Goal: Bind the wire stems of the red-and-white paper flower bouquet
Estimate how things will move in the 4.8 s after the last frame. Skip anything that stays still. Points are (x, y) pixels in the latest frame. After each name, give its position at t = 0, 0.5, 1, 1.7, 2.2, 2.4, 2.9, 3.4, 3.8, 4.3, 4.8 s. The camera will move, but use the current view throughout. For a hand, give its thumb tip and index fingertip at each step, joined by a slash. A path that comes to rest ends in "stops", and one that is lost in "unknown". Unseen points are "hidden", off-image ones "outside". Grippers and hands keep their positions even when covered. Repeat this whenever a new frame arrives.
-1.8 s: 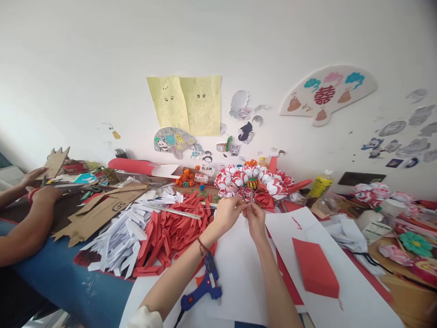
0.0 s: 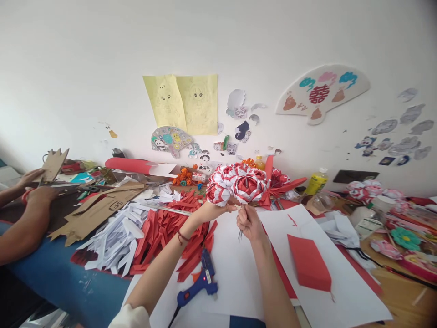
red-and-white paper flower bouquet: (238, 187) (233, 182) (238, 181) (238, 180) (245, 180) (242, 179) (240, 180) (230, 185) (229, 187) (238, 183) (230, 184)
left hand: (236, 206)/(232, 209) (231, 204)/(228, 213) (231, 206)/(228, 214) (226, 209)/(228, 216) (226, 206)/(226, 211) (231, 204)/(232, 209) (205, 208)/(204, 216) (221, 201)/(226, 204) (224, 204)/(231, 208) (226, 212)/(225, 212) (220, 199)/(222, 203)
right hand: (246, 206)/(245, 219) (237, 203)/(231, 210) (238, 201)/(231, 205) (238, 202)/(232, 202) (244, 201)/(241, 210) (240, 202)/(238, 212) (240, 202)/(233, 206) (234, 204)/(229, 212) (233, 204)/(229, 212) (237, 203)/(233, 210) (233, 205)/(230, 213)

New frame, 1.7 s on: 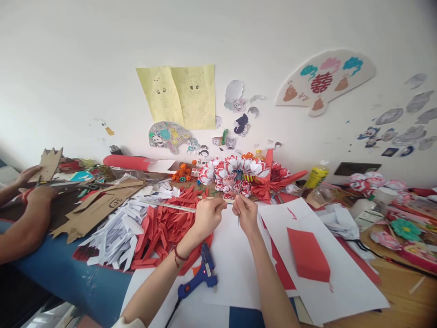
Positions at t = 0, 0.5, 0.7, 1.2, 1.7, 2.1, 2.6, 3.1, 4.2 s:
red-and-white paper flower bouquet: (236, 175) (244, 174) (240, 174) (238, 175) (229, 179) (227, 182) (236, 178) (228, 179) (228, 178)
left hand: (224, 203)/(227, 211) (224, 201)/(224, 206) (230, 199)/(230, 204) (202, 204)/(202, 212) (219, 196)/(225, 199) (222, 199)/(230, 203) (224, 207)/(224, 207) (218, 194)/(220, 198) (218, 195)/(222, 199)
right hand: (237, 196)/(230, 197) (243, 195)/(239, 204) (238, 197)/(236, 207) (239, 196)/(232, 201) (233, 199)/(228, 206) (232, 199)/(228, 207) (236, 197)/(232, 204) (231, 200)/(228, 207) (231, 200)/(228, 208)

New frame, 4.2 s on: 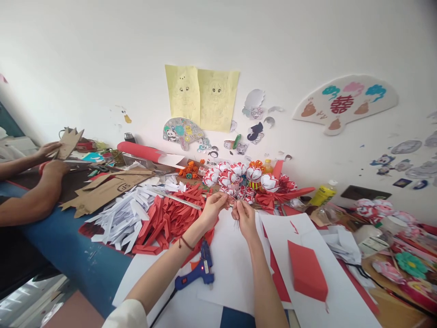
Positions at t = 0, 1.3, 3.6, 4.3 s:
left hand: (228, 195)/(231, 199) (232, 209)/(235, 209) (246, 207)/(249, 207) (237, 208)/(247, 201)

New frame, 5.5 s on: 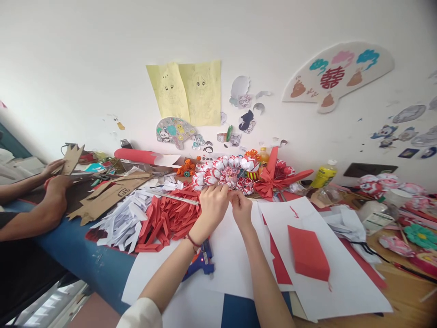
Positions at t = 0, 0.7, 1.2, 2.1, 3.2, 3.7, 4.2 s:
red-and-white paper flower bouquet: (227, 173) (226, 171) (232, 169) (237, 167) (220, 178) (221, 182) (217, 178)
right hand: (234, 194)/(230, 198) (235, 194)/(232, 196) (241, 190)/(236, 197) (243, 189)/(239, 197) (236, 195)/(234, 206) (233, 201)/(235, 208) (234, 197)/(233, 208)

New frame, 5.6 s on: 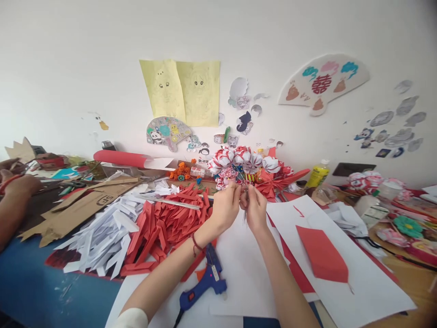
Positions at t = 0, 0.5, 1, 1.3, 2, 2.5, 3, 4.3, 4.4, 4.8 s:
red-and-white paper flower bouquet: (243, 167) (248, 167) (248, 166) (252, 164) (249, 165) (248, 166) (237, 170) (230, 174) stops
left hand: (239, 189)/(240, 193) (239, 193)/(241, 198) (240, 193)/(241, 201) (242, 188)/(243, 198) (242, 187)/(233, 201) (245, 193)/(252, 180) (244, 195)/(251, 177) (240, 195)/(255, 186) (241, 196)/(257, 187) (247, 200)/(259, 191)
right hand: (250, 187)/(246, 200) (254, 185)/(250, 197) (257, 184)/(254, 197) (257, 184)/(256, 201) (253, 186)/(249, 194) (253, 188)/(248, 196) (251, 189)/(248, 200) (247, 190)/(239, 201) (247, 191)/(239, 201) (247, 192)/(243, 204)

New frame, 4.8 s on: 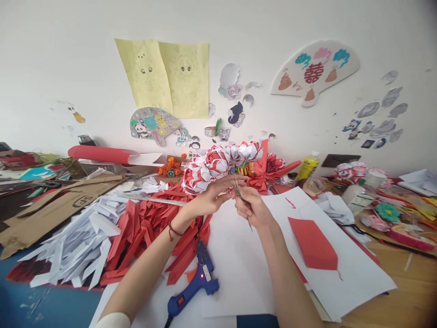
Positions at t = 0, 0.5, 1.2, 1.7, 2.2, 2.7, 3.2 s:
red-and-white paper flower bouquet: (221, 168) (215, 169) (212, 171) (212, 169) (222, 165) (220, 168) (219, 167)
left hand: (238, 195)/(251, 184) (232, 191)/(242, 181) (234, 190)/(233, 191) (236, 184)/(234, 191) (234, 190)/(241, 185) (226, 195)/(229, 196) (246, 184)/(238, 195)
right hand: (239, 187)/(235, 199) (239, 181)/(241, 198) (239, 183)/(237, 194) (237, 187)/(236, 191) (244, 183)/(242, 187) (242, 185)/(241, 187) (243, 194)/(239, 199)

